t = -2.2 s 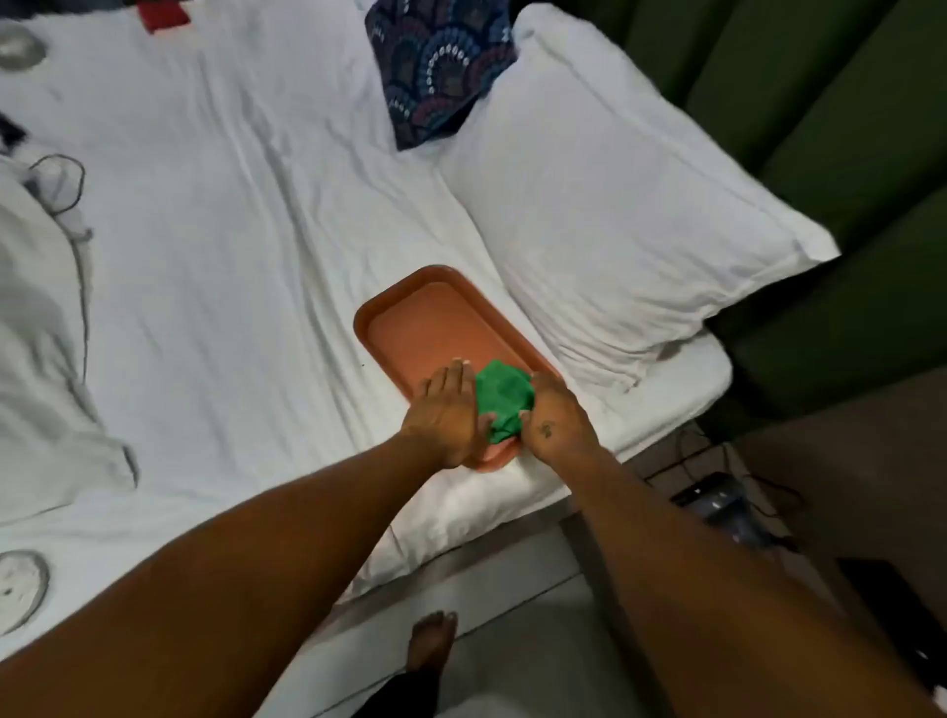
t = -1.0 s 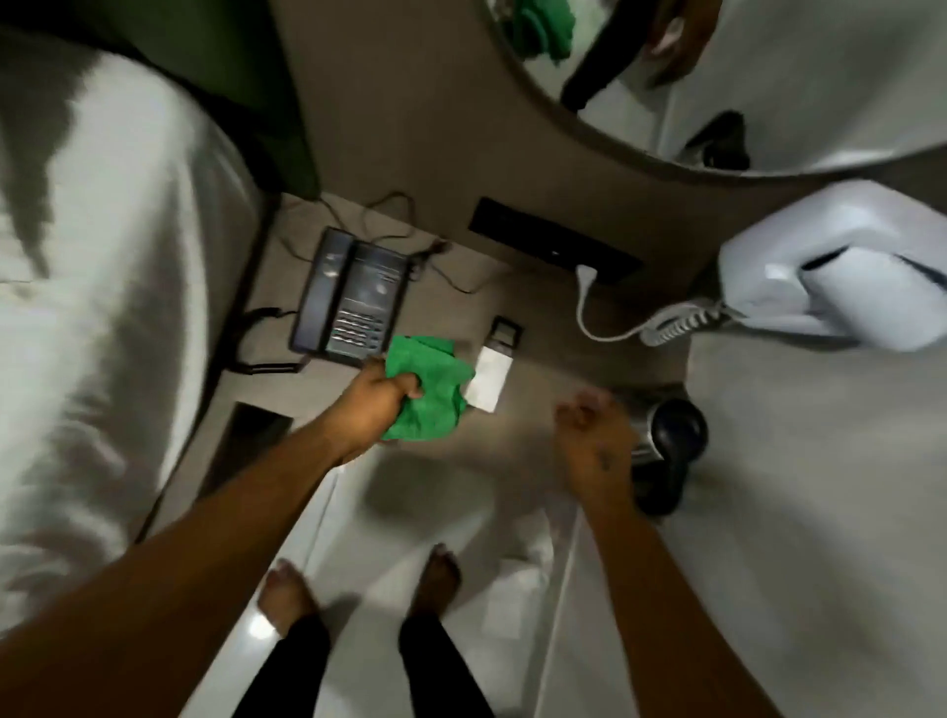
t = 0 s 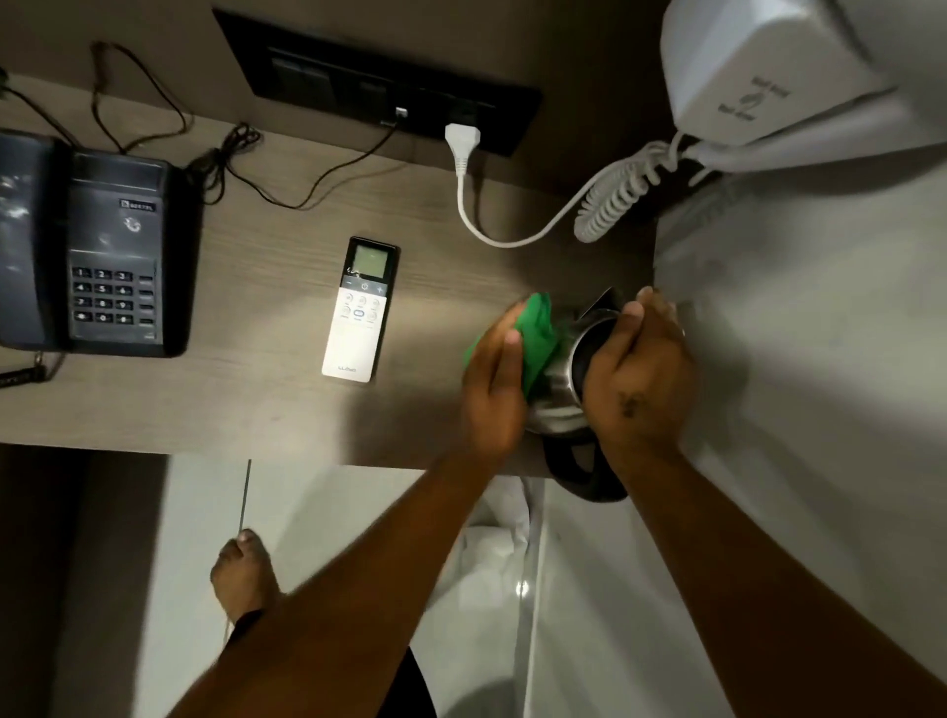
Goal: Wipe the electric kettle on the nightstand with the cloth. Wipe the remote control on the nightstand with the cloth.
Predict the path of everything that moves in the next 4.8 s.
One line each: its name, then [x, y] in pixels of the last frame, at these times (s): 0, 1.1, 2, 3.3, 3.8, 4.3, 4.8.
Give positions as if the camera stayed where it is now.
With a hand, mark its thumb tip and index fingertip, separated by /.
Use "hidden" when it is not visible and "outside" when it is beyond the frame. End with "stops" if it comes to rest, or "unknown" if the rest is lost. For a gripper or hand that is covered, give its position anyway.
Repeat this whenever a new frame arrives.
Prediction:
green cloth: [530, 338] [520, 368] [393, 301] [369, 301] [369, 280] [353, 295] [80, 168]
left hand: [516, 341]/[529, 323] [546, 393]/[520, 339] [374, 382]/[330, 348] [371, 379]/[350, 355] [371, 380]/[351, 355] [289, 401]/[230, 352] [153, 334]/outside
right hand: [635, 306]/[645, 293] [645, 302]/[641, 294] [370, 307]/[395, 281] [374, 333]/[351, 295] [376, 309]/[350, 271] [356, 310]/[336, 287] [108, 209]/[63, 139]

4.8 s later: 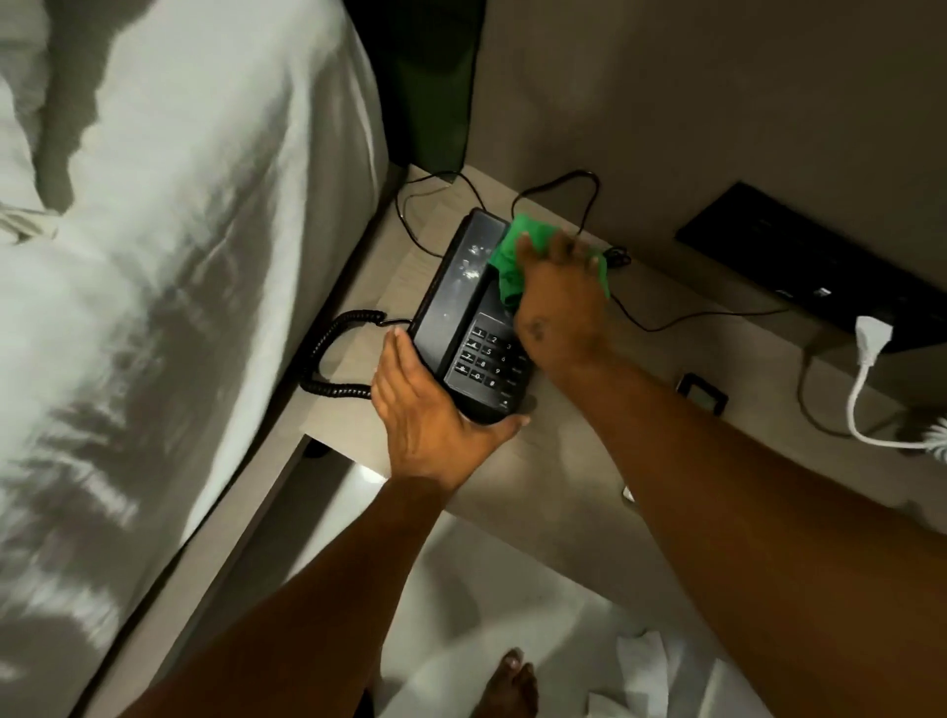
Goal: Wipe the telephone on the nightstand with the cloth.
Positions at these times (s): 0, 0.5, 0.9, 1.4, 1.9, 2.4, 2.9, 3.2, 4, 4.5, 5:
green cloth: [536, 258] [519, 338] [549, 250] [533, 326] [522, 339] [540, 260] [517, 201] [467, 232] [477, 221] [453, 320] [460, 228]
left hand: [528, 411]/[399, 334] [500, 399]/[400, 338] [516, 411]/[401, 337] [514, 404]/[401, 336] [513, 404]/[402, 338] [517, 414]/[400, 337] [516, 412]/[397, 339] [509, 405]/[401, 341] [509, 407]/[400, 346] [489, 387]/[403, 346] [511, 408]/[398, 346]
right hand: [535, 293]/[531, 232] [502, 384]/[492, 308] [540, 298]/[534, 224] [527, 366]/[506, 292] [512, 378]/[499, 351] [551, 298]/[537, 255] [528, 255]/[521, 171] [475, 292]/[446, 222] [493, 281]/[462, 217] [475, 374]/[434, 334] [481, 262]/[458, 226]

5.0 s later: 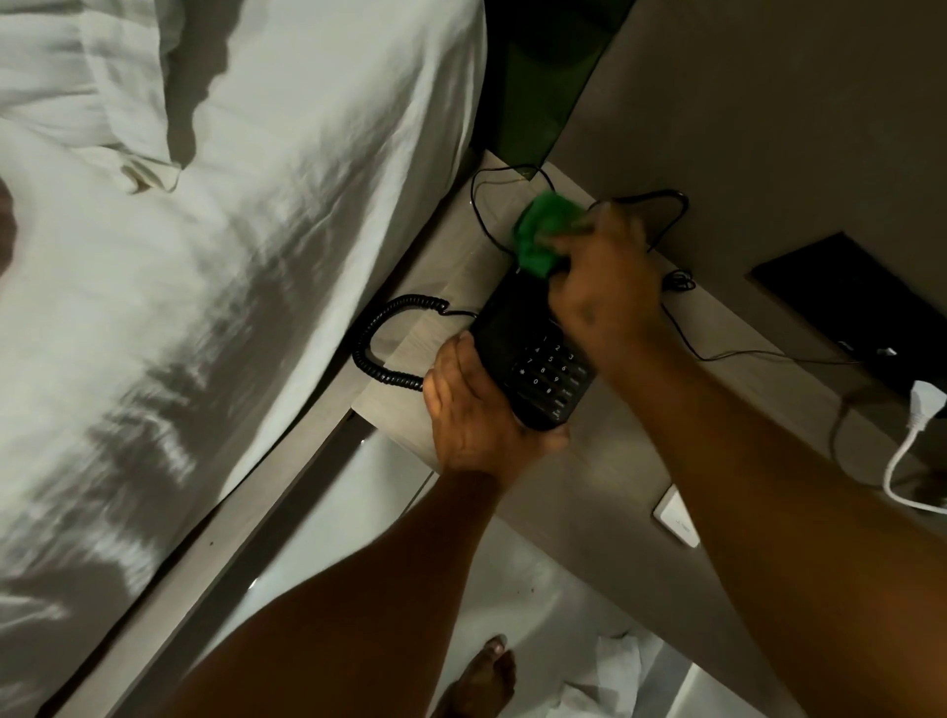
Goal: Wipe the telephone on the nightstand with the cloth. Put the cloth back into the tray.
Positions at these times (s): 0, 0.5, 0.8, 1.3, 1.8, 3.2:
green cloth: [547, 232] [515, 310] [568, 194] [523, 281] [595, 311] outside
left hand: [566, 419]/[460, 339] [544, 390]/[461, 336] [567, 419]/[460, 339] [558, 405]/[462, 338] [566, 414]/[463, 338] outside
right hand: [563, 270]/[546, 230] [501, 342]/[498, 309] [587, 214]/[581, 181] [536, 310]/[521, 272] [584, 370]/[575, 318] outside

